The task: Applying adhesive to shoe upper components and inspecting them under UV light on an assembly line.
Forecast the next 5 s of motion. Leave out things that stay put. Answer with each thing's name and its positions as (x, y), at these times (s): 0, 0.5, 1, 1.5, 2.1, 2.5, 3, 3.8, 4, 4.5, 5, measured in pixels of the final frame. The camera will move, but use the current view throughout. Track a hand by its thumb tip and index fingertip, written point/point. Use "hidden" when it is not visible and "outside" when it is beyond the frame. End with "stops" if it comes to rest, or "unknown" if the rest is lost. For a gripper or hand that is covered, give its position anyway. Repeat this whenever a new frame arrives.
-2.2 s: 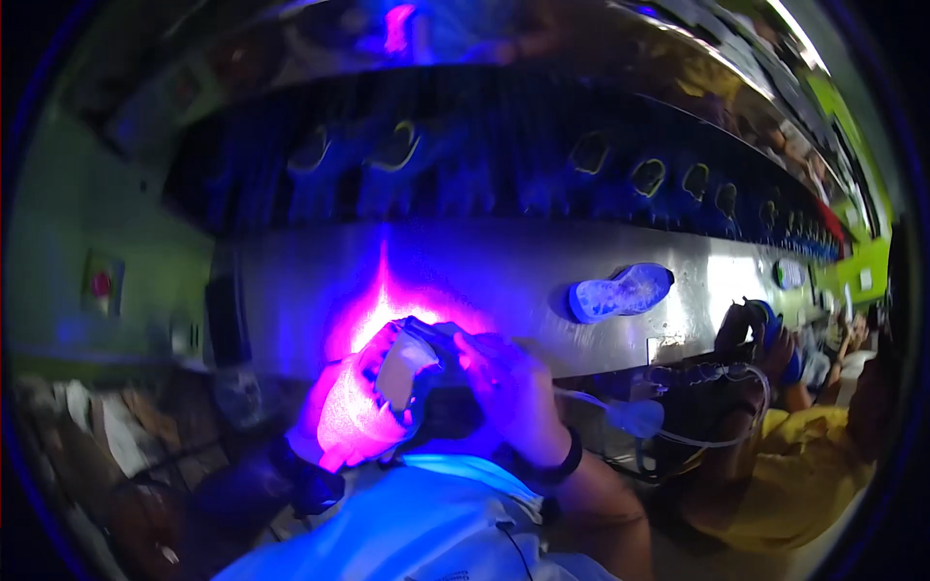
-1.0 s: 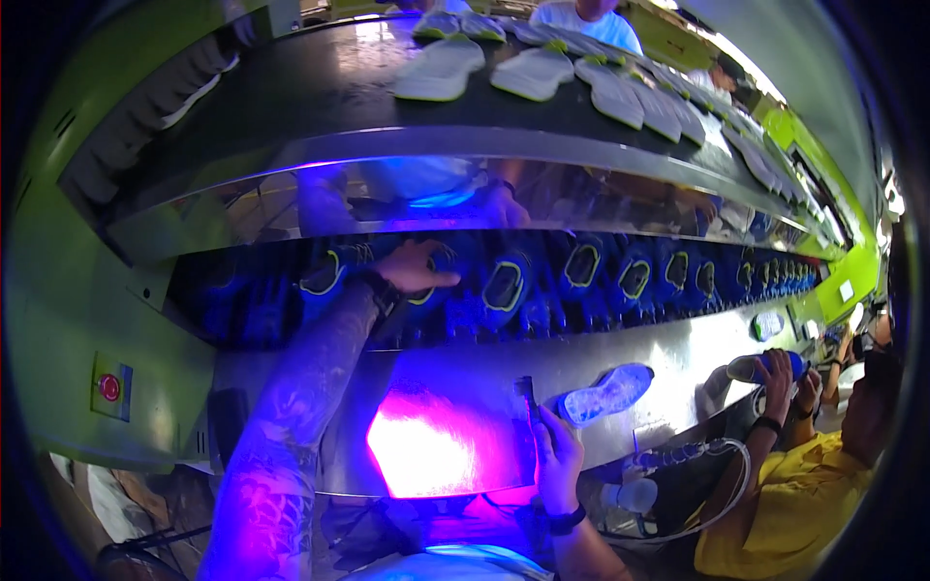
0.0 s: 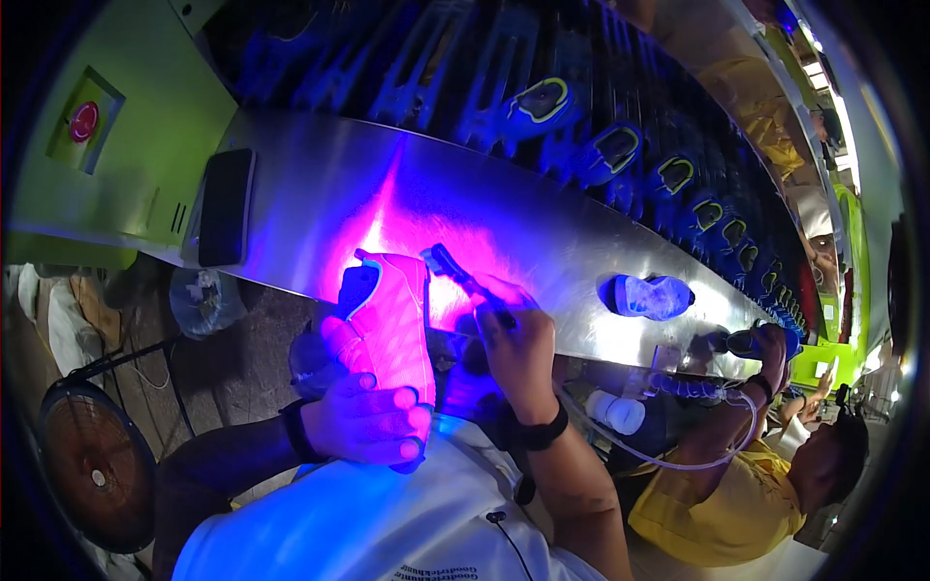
black adhesive brush with feed tube: (465, 282) (453, 300) (447, 330) (465, 373) (501, 378) (521, 327) (455, 292) (488, 321) (481, 324) (480, 353) (476, 335)
blue shoe upper with yellow trim: (387, 349) (382, 355) (376, 353) (383, 347) (415, 324) (437, 277) (379, 230) (392, 349) (391, 339) (401, 326) (393, 338)
left hand: (397, 437)/(415, 427) (385, 459)/(411, 466) (390, 467)/(413, 462) (407, 435)/(416, 400) (442, 370)/(413, 283) (446, 332)/(444, 197) (394, 306)/(384, 166) (384, 441)/(381, 281) (385, 443)/(388, 273) (400, 407)/(380, 251) (393, 401)/(375, 253)
right hand: (480, 305)/(484, 278) (475, 332)/(475, 304) (464, 361)/(464, 333) (484, 404)/(485, 371) (524, 418)/(532, 379) (547, 381)/(562, 327) (465, 315)/(474, 285) (504, 363)/(513, 324) (498, 367)/(503, 323) (488, 391)/(498, 355) (497, 378)/(505, 338)

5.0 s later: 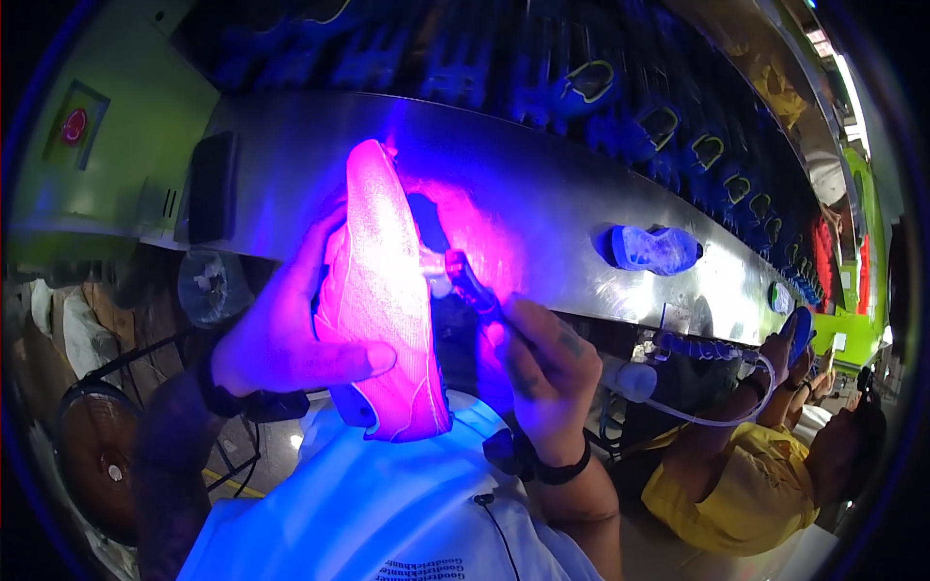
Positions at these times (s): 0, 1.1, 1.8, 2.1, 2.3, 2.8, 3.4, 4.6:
black adhesive brush with feed tube: (474, 290) (473, 309) (506, 285) (507, 298) (516, 309) (517, 321) (547, 228) hidden
blue shoe upper with yellow trim: (381, 293) (367, 261) (373, 269) (384, 287) (397, 317) (383, 335) (464, 179) (511, 44)
left hand: (381, 361)/(363, 208) (362, 261)/(336, 167) (323, 212)/(354, 208) (364, 368)/(342, 250) (361, 367)/(367, 267) (345, 324)/(420, 357) (422, 144)/(456, 131) (547, 61)/(535, 21)
right hand: (498, 338)/(505, 293) (502, 353)/(503, 311) (549, 327)/(551, 285) (568, 324)/(569, 289) (579, 327)/(580, 302) (569, 348)/(561, 314) (556, 252)/(558, 228) (624, 235)/(616, 225)

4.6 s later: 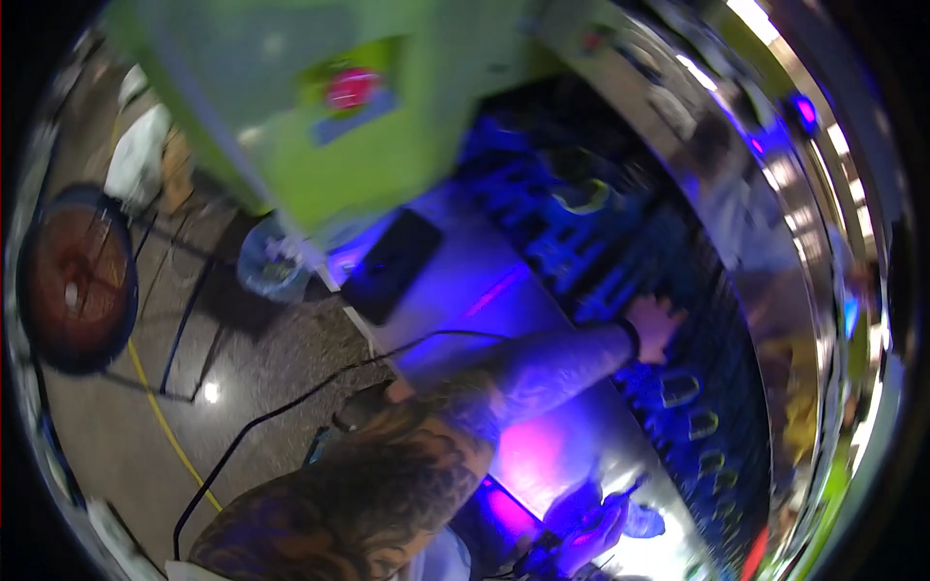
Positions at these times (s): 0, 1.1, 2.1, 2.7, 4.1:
black adhesive brush with feed tube: hidden hidden (624, 508) (609, 510) (545, 495)
blue shoe upper with yellow trim: (661, 327) hidden (688, 425) stops
blue shoe upper with yellow trim: (581, 196) (581, 196) (581, 196) (617, 247) (450, 486)
left hand: (672, 357)/(689, 320) (574, 296)/(579, 268) (608, 335)/(604, 313) (642, 295)/(680, 257) (412, 570)/outside
right hand: (625, 508)/(624, 497) (617, 445)/(619, 436) (613, 522)/(620, 507) (598, 528)/(606, 510) (546, 517)/(558, 502)

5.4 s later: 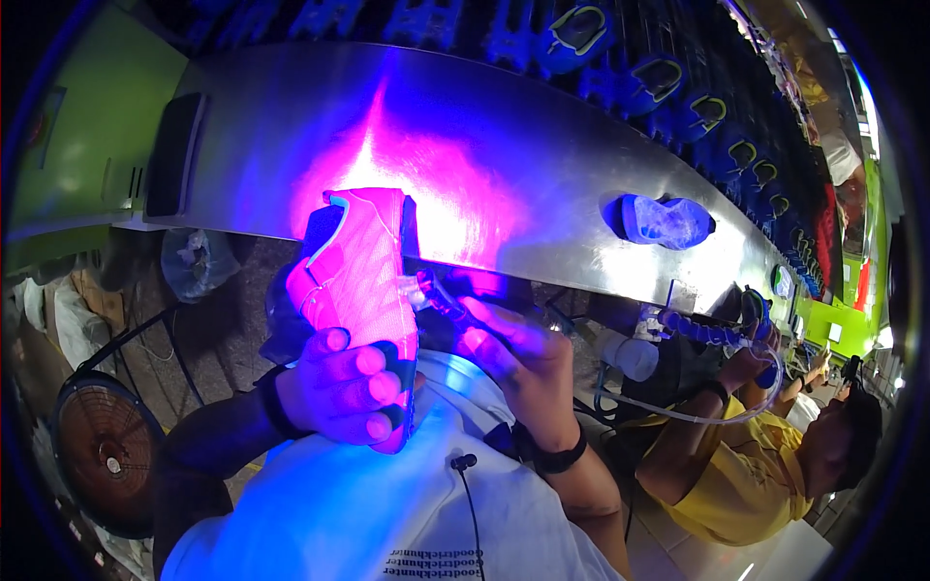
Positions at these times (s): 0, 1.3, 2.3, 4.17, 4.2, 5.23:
black adhesive brush with feed tube: (448, 304) (536, 242) (491, 201) (477, 258) (477, 255) (465, 237)
blue shoe upper with yellow trim: (363, 302) (414, 170) (361, 250) (327, 198) (326, 199) (333, 269)
left hand: (399, 422)/(402, 416) (470, 265)/(419, 59) (357, 372)/(355, 182) (282, 151)/(301, 128) (280, 151)/(301, 132) (274, 234)/(346, 212)
right hand: (469, 341)/(469, 303) (566, 305)/(575, 247) (515, 260)/(521, 201) (511, 311)/(512, 255) (514, 309)/(514, 252) (551, 271)/(539, 224)

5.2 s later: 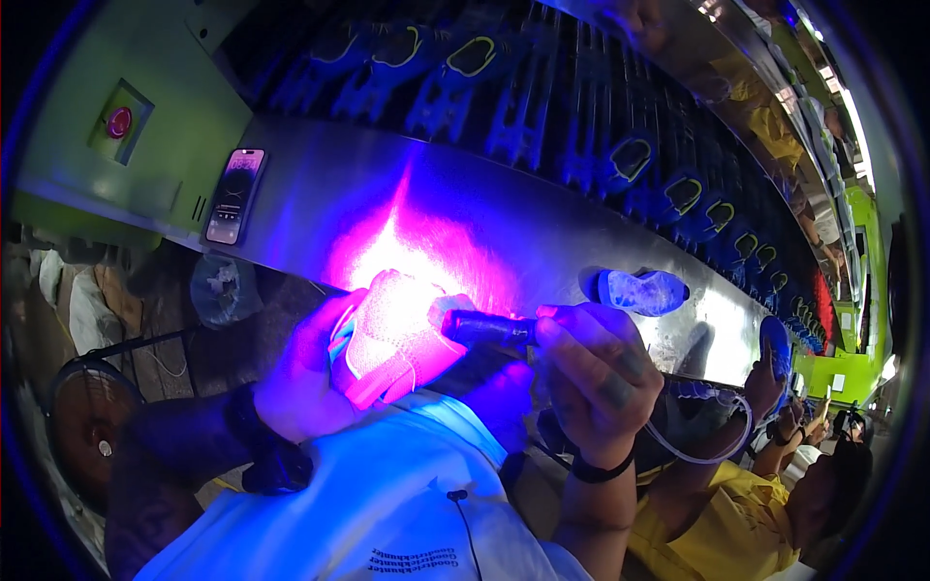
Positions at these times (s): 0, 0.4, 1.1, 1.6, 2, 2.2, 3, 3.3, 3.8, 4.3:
black adhesive brush with feed tube: (491, 328) (481, 342) (480, 350) (477, 333) (572, 276) (580, 281) (568, 283) (570, 282) (460, 257) (450, 300)
blue shoe upper with yellow trim: (392, 337) (384, 353) (378, 358) (392, 350) (488, 178) (595, 135) (606, 148) stops
blue shoe upper with yellow trim: (392, 48) (392, 48) (392, 48) (392, 48) (392, 48) (392, 48) (424, 58) (433, 56) (351, 261) (368, 334)
left hand: (348, 304)/(400, 292) (355, 325)/(389, 315) (353, 346)/(425, 373) (400, 340)/(452, 365) (442, 152)/(465, 151) (598, 136)/(595, 85) (511, 78)/(509, 63) (469, 55)/(459, 21) (403, 305)/(363, 213) (376, 426)/(370, 415)
right hand: (547, 353)/(539, 326) (541, 367)/(527, 340) (518, 376)/(520, 347) (493, 352)/(497, 326) (574, 297)/(578, 278) (579, 300)/(589, 281) (573, 308)/(581, 285) (570, 308)/(575, 292) (467, 291)/(479, 256) (466, 326)/(471, 301)

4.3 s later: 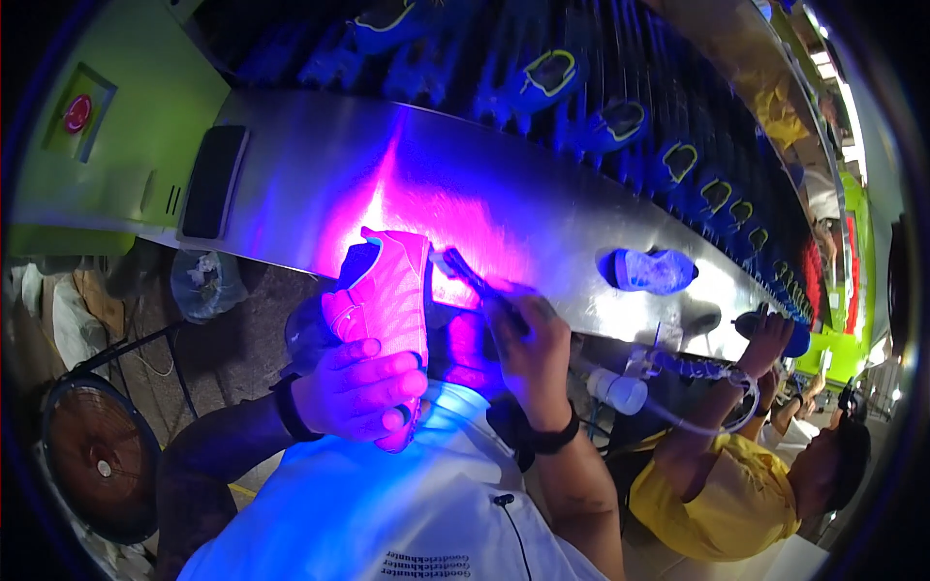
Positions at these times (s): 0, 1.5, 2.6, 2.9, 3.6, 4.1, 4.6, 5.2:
black adhesive brush with feed tube: (472, 282) (452, 330) (542, 300) (523, 247) (497, 220) (477, 273) (470, 293) (451, 292)
blue shoe upper with yellow trim: (384, 322) (377, 325) (436, 265) (431, 216) (397, 296) (384, 287) (379, 281) (354, 245)
left hand: (403, 425)/(406, 417) (405, 435)/(420, 421) (479, 316)/(466, 176) (467, 259)/(452, 100) (374, 396)/(388, 228) (356, 382)/(358, 225) (356, 352)/(361, 206) (341, 246)/(335, 158)
right hand: (491, 309)/(495, 282) (470, 354)/(470, 329) (566, 349)/(578, 299) (548, 296)/(551, 253) (516, 274)/(527, 228) (493, 317)/(500, 271) (482, 327)/(493, 289) (473, 336)/(472, 290)

